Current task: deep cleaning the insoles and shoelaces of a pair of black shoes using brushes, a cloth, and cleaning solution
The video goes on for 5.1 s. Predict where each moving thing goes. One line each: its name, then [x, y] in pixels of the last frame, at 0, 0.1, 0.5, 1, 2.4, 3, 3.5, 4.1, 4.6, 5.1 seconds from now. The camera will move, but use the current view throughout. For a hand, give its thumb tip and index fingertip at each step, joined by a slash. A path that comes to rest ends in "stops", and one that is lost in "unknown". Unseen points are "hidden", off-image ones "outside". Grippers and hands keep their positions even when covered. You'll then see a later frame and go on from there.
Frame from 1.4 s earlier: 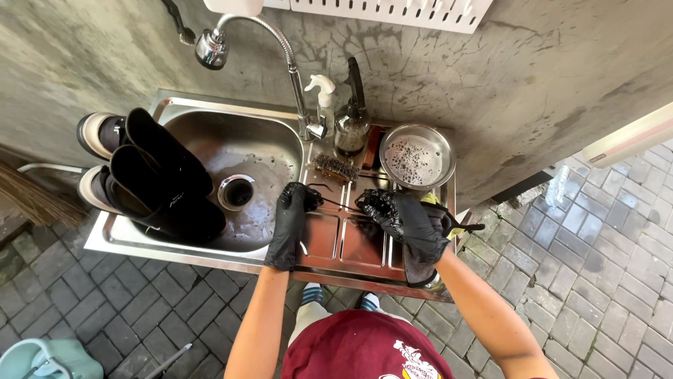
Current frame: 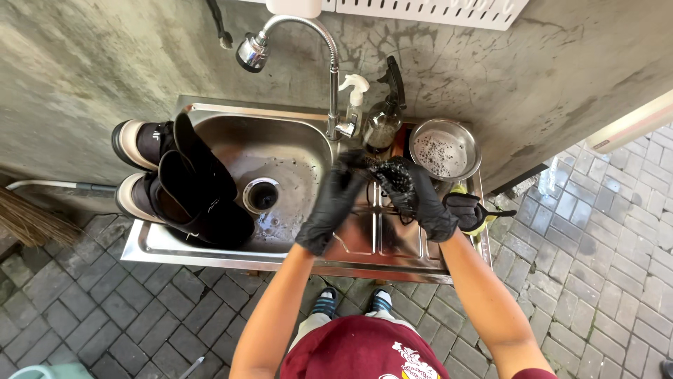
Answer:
black shoelaces: [387, 177] [387, 176] [411, 188] [411, 192] [360, 148] [405, 185] [404, 191] [405, 188] [407, 192] [374, 157]
left hand: [371, 169]/[366, 153] [391, 181]/[380, 157] [292, 140]/[291, 139] [247, 139]/[246, 139] [360, 111]/[365, 111] [229, 103]/[227, 109] [378, 173]/[378, 170] [312, 150]/[311, 147] [383, 162]/[384, 160] [359, 122]/[366, 131]
right hand: [376, 179]/[376, 174] [373, 176]/[373, 171] [424, 167]/[428, 160] [436, 152]/[431, 153] [337, 197]/[327, 153] [417, 155]/[410, 164] [386, 169]/[384, 179] [384, 163]/[383, 172] [390, 173]/[385, 176] [381, 160]/[374, 168]

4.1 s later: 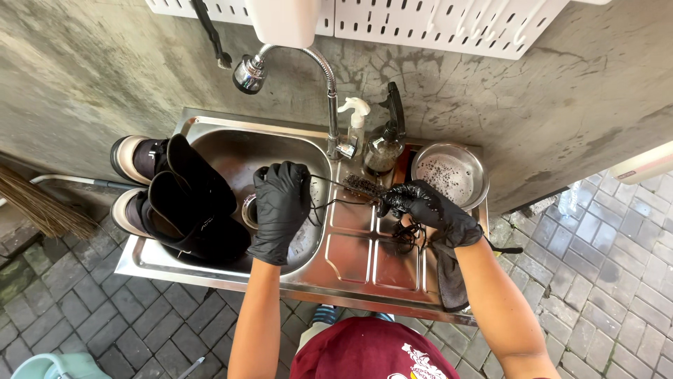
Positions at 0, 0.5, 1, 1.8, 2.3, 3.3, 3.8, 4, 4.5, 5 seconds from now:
black shoelaces: [400, 223] [403, 226] [368, 190] [353, 226] [378, 237] [383, 244] [369, 257] [370, 269] [384, 264] [387, 268]
left hand: [305, 179]/[304, 176] [377, 198]/[379, 193] [350, 158]/[358, 166] [310, 199]/[309, 205] [332, 205]/[328, 204] [269, 129]/[276, 128] [348, 187]/[365, 164] [363, 162]/[374, 170] [374, 175]/[373, 166] [377, 152]/[382, 154]
right hand: [379, 196]/[378, 204] [388, 203]/[383, 204] [377, 192]/[370, 197] [383, 239]/[394, 251] [421, 243]/[427, 245] [451, 193]/[448, 191] [376, 171]/[382, 172] [375, 154]/[383, 157] [399, 143]/[405, 149] [383, 186]/[385, 166]

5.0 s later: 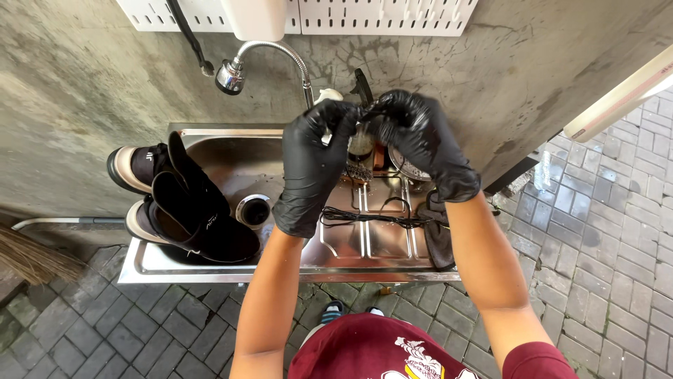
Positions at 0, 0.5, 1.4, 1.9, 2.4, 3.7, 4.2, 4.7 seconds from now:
black shoelaces: [376, 216] [355, 177] [334, 170] [369, 181] [373, 174] [364, 211] [367, 214] [345, 216]
left hand: [353, 110]/[357, 111] [203, 81]/[214, 79] [114, 123]/[128, 127] [332, 153]/[337, 131] [352, 115]/[363, 105] [327, 195]/[328, 193] [328, 210]/[323, 200] [335, 209]/[331, 205]
right hand: [363, 147]/[363, 130] [356, 143]/[348, 148] [398, 165]/[390, 162] [385, 157]/[379, 166] [398, 136]/[394, 139] [409, 210]/[415, 208] [400, 213]/[406, 207] [349, 213]/[350, 205]

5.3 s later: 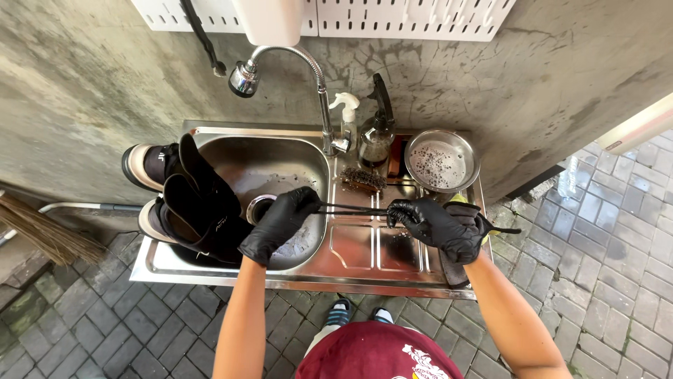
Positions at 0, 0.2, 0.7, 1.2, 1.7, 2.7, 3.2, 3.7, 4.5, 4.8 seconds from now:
black shoelaces: [355, 211] [384, 216] [396, 194] [383, 192] [385, 193] [393, 210] [372, 211] [375, 212] [381, 212] [381, 214]
left hand: [322, 204]/[323, 204] [341, 197]/[342, 180] [382, 198]/[388, 206] [380, 167]/[389, 176] [390, 180]/[390, 180] [393, 220]/[389, 200] [358, 221]/[349, 213] [366, 223]/[365, 212] [370, 218]/[364, 211] [370, 219]/[364, 213]
right hand: [395, 214]/[387, 208] [399, 208]/[396, 211] [412, 190]/[402, 188] [374, 232]/[388, 198] [377, 226]/[389, 203] [406, 202]/[402, 199] [404, 195]/[399, 197] [390, 208]/[396, 210] [393, 206]/[400, 203] [364, 140]/[399, 109]

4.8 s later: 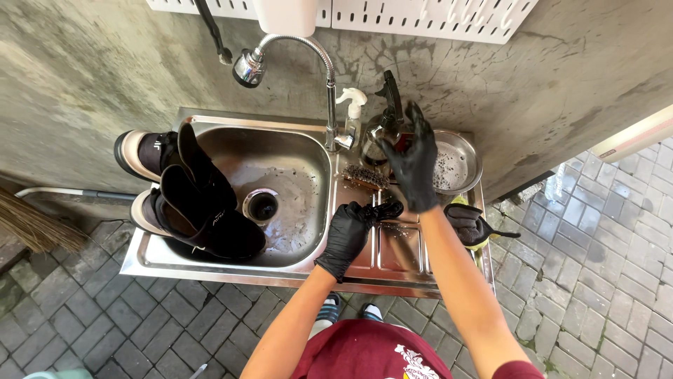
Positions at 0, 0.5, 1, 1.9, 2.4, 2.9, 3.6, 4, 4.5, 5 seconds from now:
black shoelaces: [384, 212] [383, 212] [377, 213] [378, 212] [368, 215] [373, 214] [383, 212] [377, 213] [367, 218] [363, 217]
clear spray bottle with black trigger: [382, 134] [386, 130] [453, 246] [466, 268] [433, 264] [446, 261] [392, 136] [378, 139] [382, 134] [382, 134]
wooden scrub brush: [364, 177] [364, 177] [364, 177] [364, 177] [364, 177] [364, 177] [364, 177] [364, 177] [363, 179] [383, 206]
left hand: [373, 217]/[367, 210] [370, 215]/[368, 213] [365, 225]/[366, 210] [358, 223]/[359, 205] [351, 225]/[352, 205] [357, 227]/[359, 206] [364, 214]/[359, 219] [359, 212]/[351, 219] [358, 219]/[357, 221] [360, 219]/[361, 217]
right hand: [375, 137]/[412, 106] [392, 94]/[403, 84] [400, 208]/[403, 178] [413, 229]/[419, 209] [385, 222]/[392, 215] [384, 222]/[396, 209] [402, 109]/[410, 99] [367, 115]/[385, 96] [375, 193]/[384, 189] [371, 207]/[380, 189]

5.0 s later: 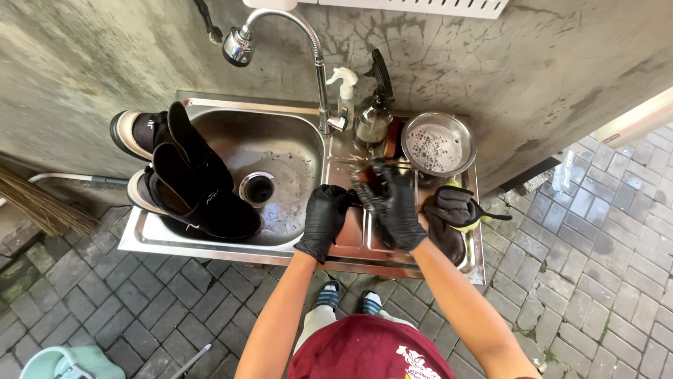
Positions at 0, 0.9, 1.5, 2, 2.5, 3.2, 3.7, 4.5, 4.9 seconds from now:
black shoelaces: [353, 199] [353, 199] [351, 196] [359, 193] [356, 194] [364, 186] [377, 176] [354, 187] [356, 185]
wooden scrub brush: [369, 185] [362, 197] [365, 189] [382, 186] [367, 184] [389, 179] [399, 189] [373, 174] [383, 169]
left hand: [350, 201]/[351, 199] [352, 199]/[347, 202] [349, 199]/[350, 198] [349, 200]/[350, 199] [350, 199]/[349, 200] [356, 197]/[350, 191] [375, 190]/[379, 180] [346, 189]/[338, 190] [347, 189]/[337, 194]
right hand: [358, 187]/[366, 169] [368, 201]/[368, 185] [392, 195]/[400, 185] [374, 200]/[378, 186] [366, 189]/[377, 183] [387, 186]/[394, 173] [399, 194]/[410, 183] [364, 183]/[376, 177] [366, 186]/[376, 181]

